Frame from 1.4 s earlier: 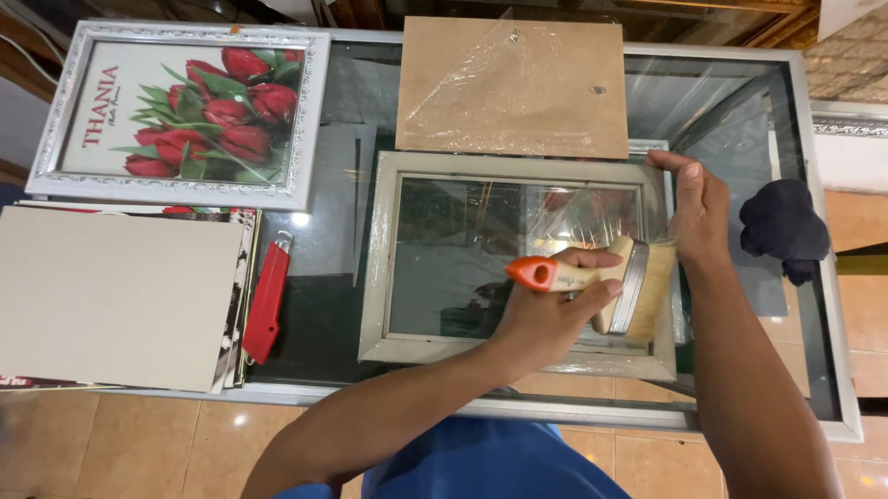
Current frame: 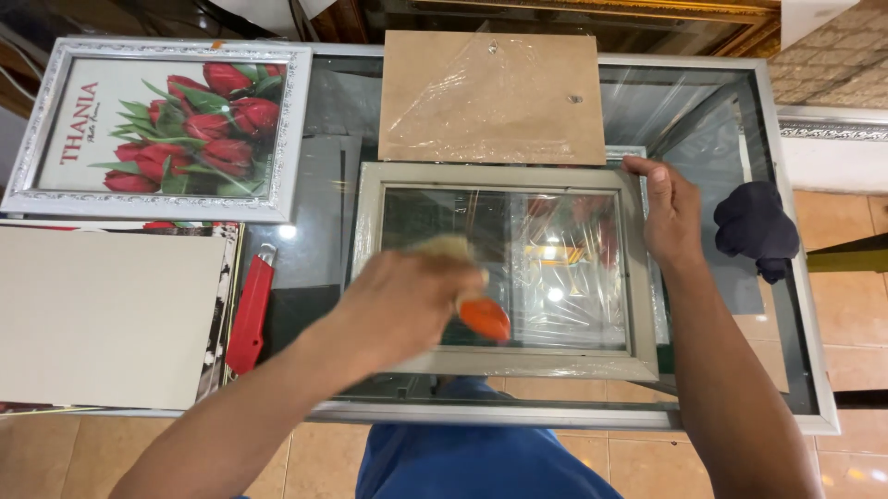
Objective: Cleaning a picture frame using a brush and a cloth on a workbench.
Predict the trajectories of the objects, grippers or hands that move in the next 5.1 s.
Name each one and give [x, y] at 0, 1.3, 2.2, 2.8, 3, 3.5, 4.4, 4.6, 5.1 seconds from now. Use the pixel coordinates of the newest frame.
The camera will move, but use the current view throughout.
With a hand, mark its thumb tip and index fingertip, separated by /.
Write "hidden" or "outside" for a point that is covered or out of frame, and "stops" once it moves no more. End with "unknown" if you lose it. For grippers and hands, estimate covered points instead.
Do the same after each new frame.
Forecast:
paintbrush with orange-tipped wooden handle: [455, 274] [555, 263] [661, 342] [538, 192] [433, 189] [259, 264] [282, 255] [284, 255] [422, 189]
left hand: [456, 283]/[470, 293] [565, 273]/[587, 279] [664, 352]/[668, 340] [536, 172]/[536, 162] [431, 170]/[433, 158] [260, 255]/[244, 263] [289, 264]/[276, 262] [290, 263]/[275, 258] [423, 193]/[413, 177]
right hand: [662, 169]/[626, 161] [663, 170]/[627, 162] [697, 169]/[644, 153] [698, 164]/[643, 145] [691, 165]/[639, 146] [681, 166]/[637, 153] [649, 174]/[634, 167] [650, 174]/[633, 167] [668, 167]/[627, 162]

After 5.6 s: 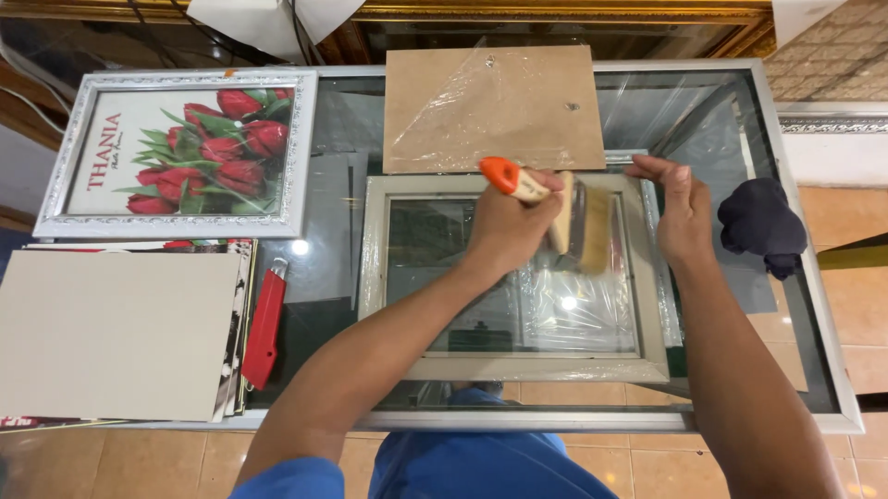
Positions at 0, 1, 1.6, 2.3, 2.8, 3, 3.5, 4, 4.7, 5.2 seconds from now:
paintbrush with orange-tipped wooden handle: [559, 211] [465, 283] [383, 279] [446, 176] [474, 158] [494, 278] [541, 287] [582, 284] [579, 234] [595, 249]
left hand: [556, 203]/[560, 188] [460, 294]/[455, 278] [390, 283]/[393, 269] [456, 186]/[459, 184] [481, 178]/[485, 170] [506, 284]/[512, 273] [563, 286]/[566, 282] [600, 276]/[601, 263] [599, 225]/[601, 205] [621, 240]/[612, 227]
right hand: [686, 164]/[632, 158] [665, 167]/[629, 164] [663, 169]/[627, 163] [660, 169]/[632, 165] [664, 170]/[628, 165] [662, 170]/[626, 165] [661, 170]/[626, 164] [663, 167]/[627, 163] [662, 168]/[626, 168] [652, 171]/[623, 164]

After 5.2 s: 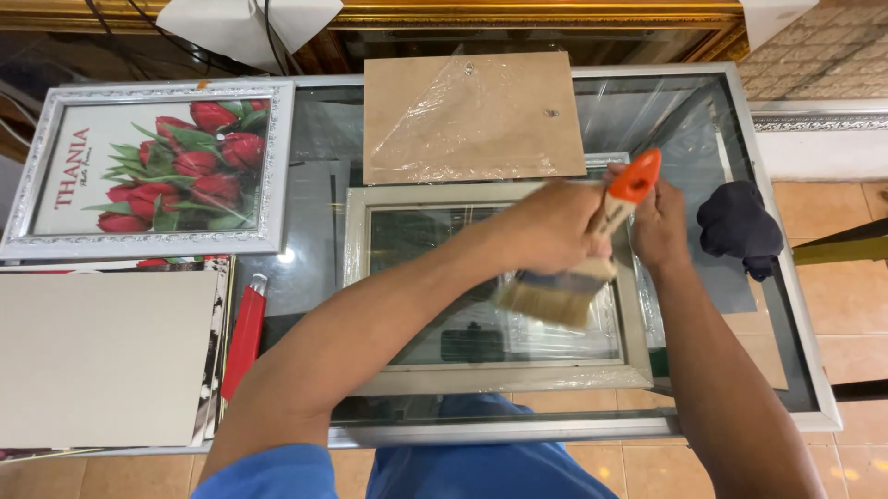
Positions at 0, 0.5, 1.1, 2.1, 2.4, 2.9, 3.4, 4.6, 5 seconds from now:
paintbrush with orange-tipped wooden handle: [580, 256] [623, 305] [560, 243] [634, 229] [632, 223] [620, 238] [432, 245] [388, 431] [413, 341]
left hand: [605, 247]/[596, 234] [624, 304]/[648, 310] [568, 233]/[559, 183] [358, 200]/[356, 201] [365, 205]/[359, 200] [365, 202]/[359, 203] [366, 199]/[358, 202] [355, 190]/[352, 189] [373, 202]/[363, 199]
right hand: [634, 176]/[607, 169] [664, 173]/[616, 169] [575, 261]/[564, 240] [672, 199]/[642, 196] [667, 207]/[641, 190] [648, 236]/[630, 206] [439, 250]/[435, 216] [408, 413]/[392, 396] [433, 366]/[404, 338]

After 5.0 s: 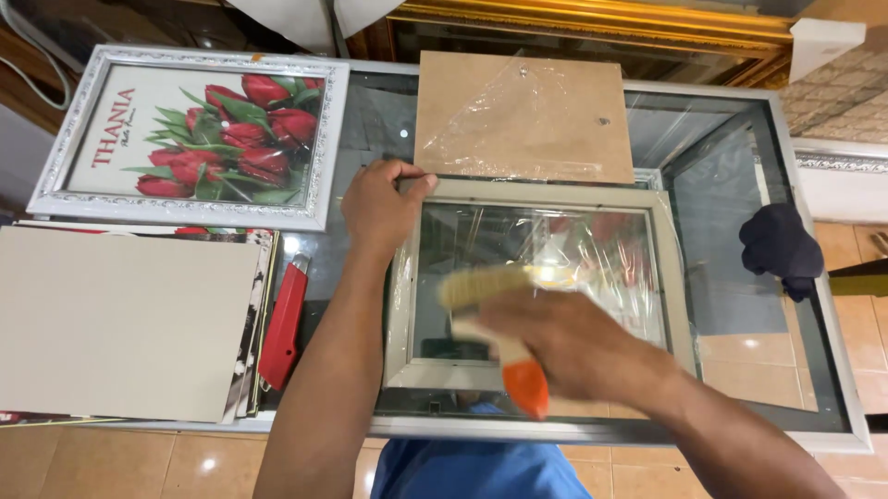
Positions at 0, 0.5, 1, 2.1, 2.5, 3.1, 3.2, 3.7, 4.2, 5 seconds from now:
paintbrush with orange-tipped wooden handle: [497, 326] [545, 350] [653, 297] [720, 145] stops
dark navy cloth: [781, 248] [781, 248] [781, 248] [761, 253] [736, 301] [520, 238] [475, 241] [599, 257] [639, 255] [618, 252]
right hand: [506, 354]/[477, 324] [563, 374]/[532, 335] [661, 330]/[629, 292] [745, 235]/[759, 231] [735, 302]/[752, 267] [498, 262]/[507, 213] [446, 262]/[451, 213] [590, 268]/[600, 229] [618, 271]/[618, 237] [593, 276]/[604, 237]

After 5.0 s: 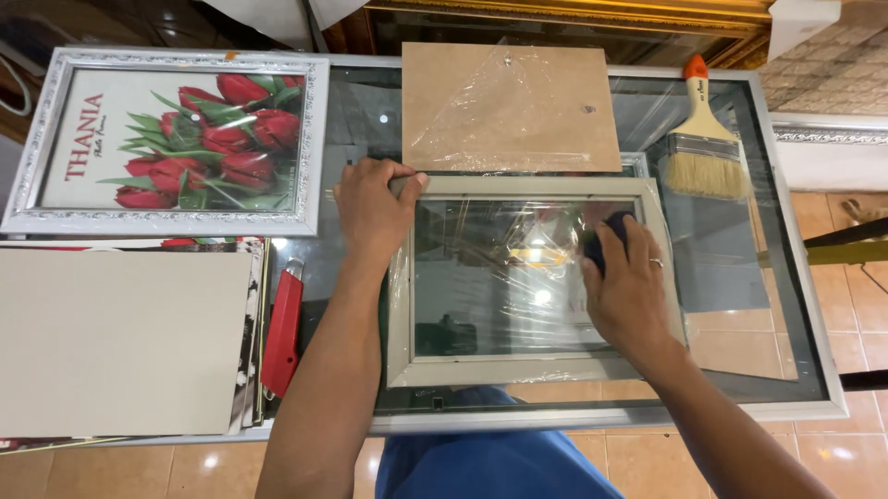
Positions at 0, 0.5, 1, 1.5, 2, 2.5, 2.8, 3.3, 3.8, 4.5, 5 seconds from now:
dark navy cloth: [608, 241] [531, 235] [441, 226] [575, 236] [557, 242] [454, 230] [622, 252] [474, 243] [461, 232] [451, 233] [576, 235]
right hand: [584, 266]/[594, 227] [524, 262]/[520, 222] [427, 267]/[427, 219] [555, 268]/[564, 226] [545, 270]/[544, 230] [442, 268]/[440, 221] [598, 275]/[609, 231] [470, 275]/[466, 230] [456, 270]/[451, 222] [449, 271]/[443, 225] [553, 264]/[561, 219]

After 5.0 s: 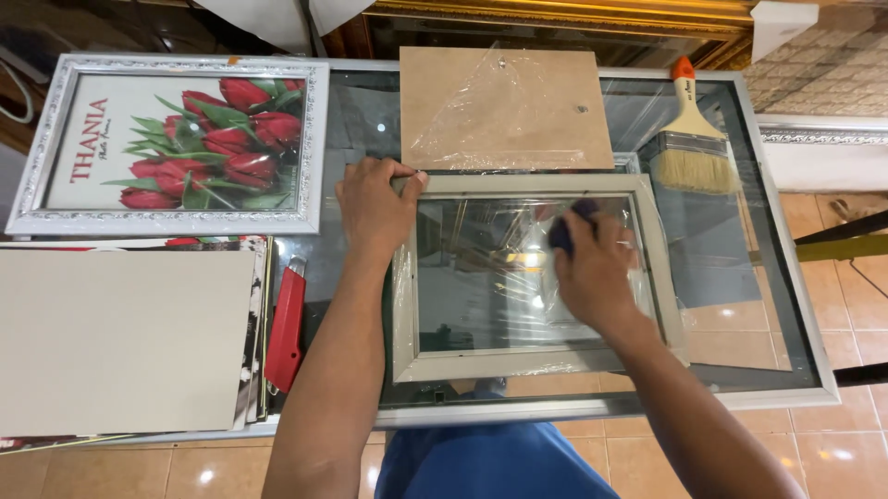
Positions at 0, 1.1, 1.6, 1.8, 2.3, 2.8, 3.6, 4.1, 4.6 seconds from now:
dark navy cloth: [573, 229] [496, 240] [434, 230] [478, 234] [452, 232] [601, 231] [558, 230] [565, 234] [428, 237]
right hand: [551, 259]/[558, 215] [499, 275]/[497, 226] [437, 265]/[435, 220] [482, 267]/[476, 220] [453, 264]/[454, 218] [586, 260]/[595, 217] [437, 271]/[432, 226] [559, 263]/[556, 221] [439, 267]/[431, 224]

